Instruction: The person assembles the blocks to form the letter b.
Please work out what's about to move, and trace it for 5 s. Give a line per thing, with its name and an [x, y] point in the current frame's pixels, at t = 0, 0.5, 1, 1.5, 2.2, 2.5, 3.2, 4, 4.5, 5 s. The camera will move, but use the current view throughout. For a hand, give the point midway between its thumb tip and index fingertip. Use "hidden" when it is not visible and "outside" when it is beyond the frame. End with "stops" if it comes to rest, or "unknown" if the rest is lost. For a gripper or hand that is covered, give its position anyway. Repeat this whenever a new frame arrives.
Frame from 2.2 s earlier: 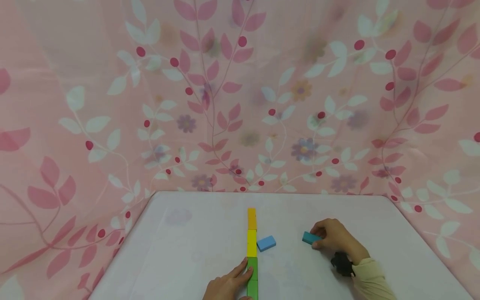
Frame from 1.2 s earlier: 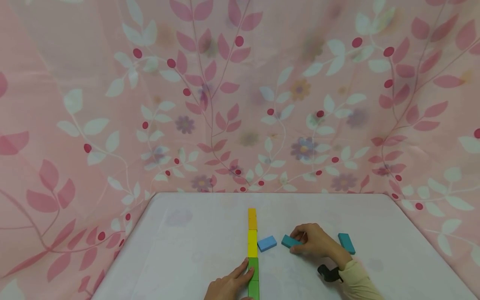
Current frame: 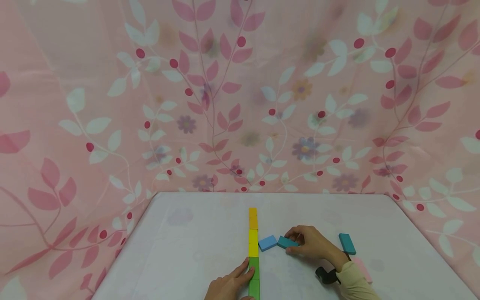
teal block: [347, 243] [347, 243] [348, 243] [345, 240] [343, 244] [341, 247] [325, 258] [305, 262] stops
right hand: [284, 247] [302, 235] [341, 238] [342, 235] [340, 240] [338, 244] [321, 255] [301, 260] stops

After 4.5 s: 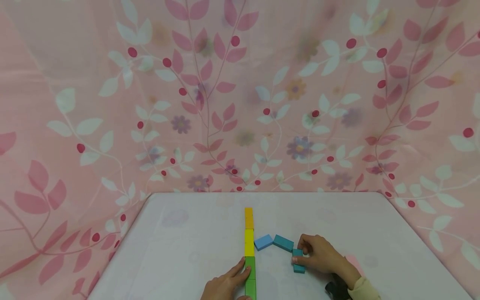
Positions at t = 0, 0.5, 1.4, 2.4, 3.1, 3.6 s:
right hand: [295, 258] [295, 259] [294, 259] [295, 259] [298, 257] [317, 267]

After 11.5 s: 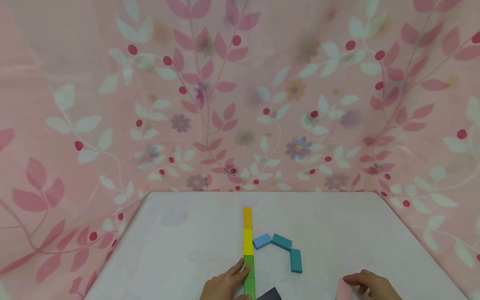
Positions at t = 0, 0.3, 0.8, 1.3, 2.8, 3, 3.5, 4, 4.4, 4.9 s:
pink block: hidden [332, 289] [312, 289] [299, 287] [288, 284] [288, 283] [287, 285] stops

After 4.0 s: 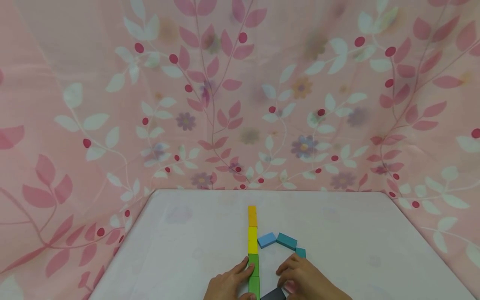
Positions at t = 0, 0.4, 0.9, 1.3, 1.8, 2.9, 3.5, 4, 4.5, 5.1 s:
right hand: [279, 295] [277, 294] [280, 295] [277, 295] [275, 296] [274, 295] [301, 254] [299, 259] [299, 259] [318, 240]

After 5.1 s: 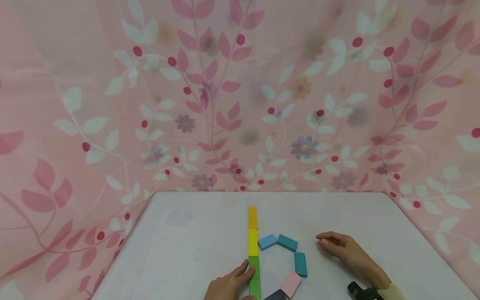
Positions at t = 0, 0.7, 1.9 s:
left hand: [258, 285] [243, 267] [243, 268]
right hand: [318, 241] [324, 237] [327, 235]

